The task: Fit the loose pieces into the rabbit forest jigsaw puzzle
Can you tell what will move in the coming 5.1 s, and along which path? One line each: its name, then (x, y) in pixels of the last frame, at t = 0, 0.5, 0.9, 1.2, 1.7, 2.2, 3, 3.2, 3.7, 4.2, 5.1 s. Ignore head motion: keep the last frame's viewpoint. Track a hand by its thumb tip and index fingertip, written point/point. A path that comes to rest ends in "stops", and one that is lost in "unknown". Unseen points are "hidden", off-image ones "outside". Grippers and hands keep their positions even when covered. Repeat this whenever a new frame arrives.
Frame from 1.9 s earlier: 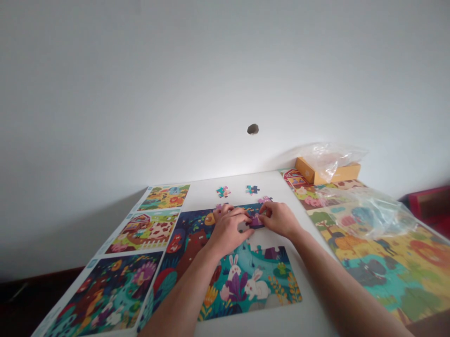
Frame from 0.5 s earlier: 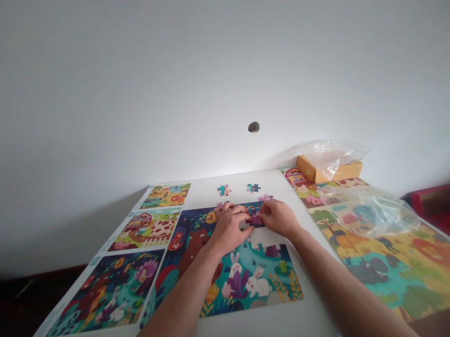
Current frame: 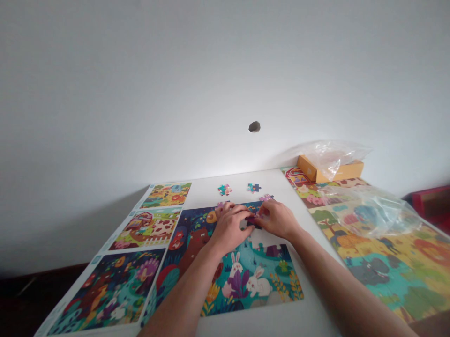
dark purple puzzle piece: (253, 221) (253, 221) (255, 210) (268, 197) (266, 198) (268, 193) stops
pink-lilac flower puzzle piece: (224, 204) (224, 204) (225, 205) (225, 206) (227, 205) (252, 208) (254, 208) (254, 206) (254, 206) (254, 206) (251, 208)
left hand: (252, 226)/(254, 218) (252, 226)/(256, 217) (238, 212)/(244, 208) (225, 211)/(219, 198) (227, 208)/(228, 195) (245, 209)/(247, 211) (247, 215)/(250, 209) (245, 213)/(248, 208) (246, 212)/(247, 207) (246, 212)/(247, 207) (236, 205)/(238, 198)
right hand: (256, 218)/(262, 217) (256, 227)/(260, 216) (265, 209)/(263, 205) (279, 194)/(278, 192) (276, 200)/(274, 196) (260, 202)/(260, 206) (260, 199)/(258, 203) (262, 200)/(256, 198) (263, 208)/(255, 195) (262, 207)/(255, 196) (257, 206)/(254, 200)

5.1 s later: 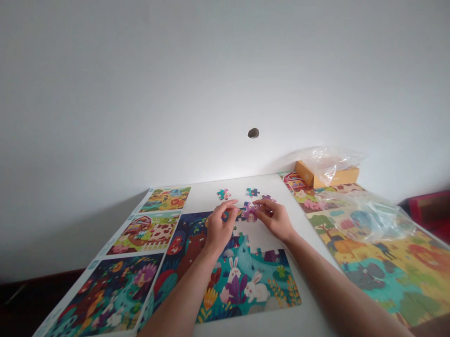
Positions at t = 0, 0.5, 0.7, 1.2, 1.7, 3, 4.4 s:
left hand: (235, 209)/(237, 203) (243, 216)/(245, 212) (243, 217)/(246, 212) (244, 218)/(246, 214) (244, 218)/(246, 216) (225, 213)/(233, 203) (241, 217)/(244, 202)

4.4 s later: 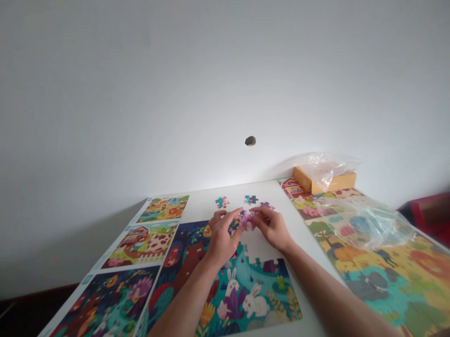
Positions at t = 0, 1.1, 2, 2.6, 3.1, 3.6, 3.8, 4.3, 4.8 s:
pink-lilac flower puzzle piece: (247, 220) (245, 220) (257, 221) (253, 234) stops
left hand: (239, 226)/(242, 210) (236, 227)/(241, 208) (241, 231)/(247, 213) (253, 243)/(252, 235) (253, 239)/(252, 238) (254, 241)/(252, 237) (253, 240)/(252, 237) (252, 239)/(252, 237) (224, 225)/(236, 221)
right hand: (253, 217)/(249, 213) (264, 212)/(258, 209) (265, 212)/(260, 211) (260, 224)/(257, 224) (260, 225)/(257, 224) (261, 225)/(258, 225) (262, 225)/(258, 225) (261, 228)/(256, 228) (268, 214)/(267, 206)

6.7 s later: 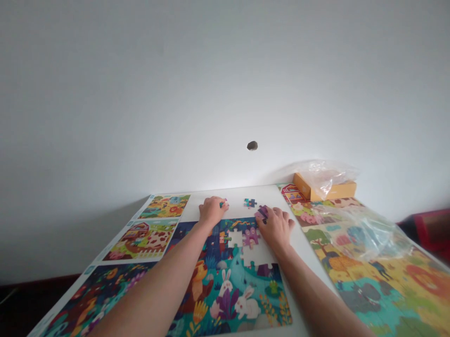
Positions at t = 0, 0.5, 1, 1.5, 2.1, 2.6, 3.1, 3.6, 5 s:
dark purple puzzle piece: (262, 213) (259, 209) (236, 217) (224, 213) (222, 217) stops
purple petal puzzle piece: (265, 215) (262, 212) (241, 219) (244, 219) (255, 224) (263, 233) stops
teal and pink puzzle piece: (223, 205) (223, 201) (221, 218) (210, 219) (212, 222) stops
left hand: (227, 205)/(227, 204) (226, 204)/(226, 194) (232, 216)/(230, 208) (220, 214)/(217, 209) (218, 218)/(216, 212) (230, 222)/(233, 222) (246, 243)/(250, 243) (245, 242)/(263, 240) (241, 244)/(264, 243)
right hand: (261, 215)/(265, 207) (258, 213)/(262, 207) (242, 227)/(240, 215) (251, 216)/(248, 210) (259, 218)/(255, 214) (270, 226)/(264, 224) (267, 229)/(262, 227) (265, 230)/(259, 228) (272, 225)/(265, 223)

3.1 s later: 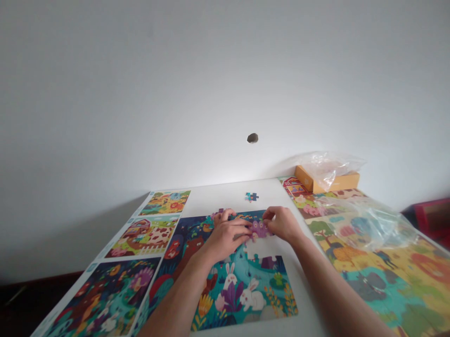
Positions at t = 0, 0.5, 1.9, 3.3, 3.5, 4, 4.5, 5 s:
dark purple puzzle piece: (222, 212) (222, 212) (222, 212) (227, 209) (228, 212) (247, 215) (249, 218) (264, 216)
left hand: (249, 237)/(253, 236) (248, 236)/(265, 233) (244, 238)/(267, 236) (220, 218)/(222, 209) (228, 215)/(232, 208) (239, 218)/(242, 210) (238, 219)/(244, 210) (243, 225)/(249, 224)
right hand: (269, 222)/(264, 221) (267, 223)/(262, 221) (274, 218)/(268, 216) (268, 221)/(261, 218) (260, 219)/(255, 211) (255, 215)/(260, 224) (257, 216)/(264, 228) (267, 207)/(262, 208)

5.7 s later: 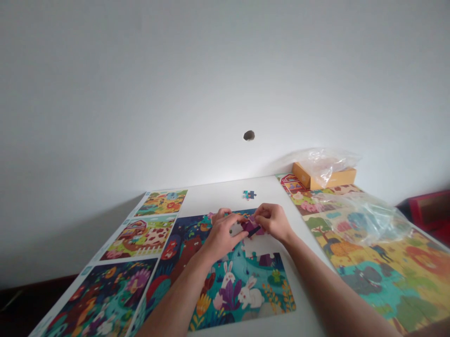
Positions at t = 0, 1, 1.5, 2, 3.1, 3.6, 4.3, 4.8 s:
dark purple puzzle piece: (250, 226) (251, 239) (250, 228) (243, 218) (242, 219) (244, 216) (255, 208) (259, 213)
left hand: (246, 233)/(246, 223) (237, 226)/(250, 229) (216, 215)/(227, 208) (235, 217)/(236, 210) (235, 219)/(240, 217) (235, 218)/(239, 216) (206, 217)/(214, 205) (213, 222)/(224, 212)
right hand: (259, 220)/(255, 219) (255, 234)/(254, 235) (255, 222)/(253, 225) (253, 215)/(251, 210) (249, 222)/(247, 222) (254, 219)/(251, 217) (264, 206)/(254, 199) (263, 206)/(258, 204)

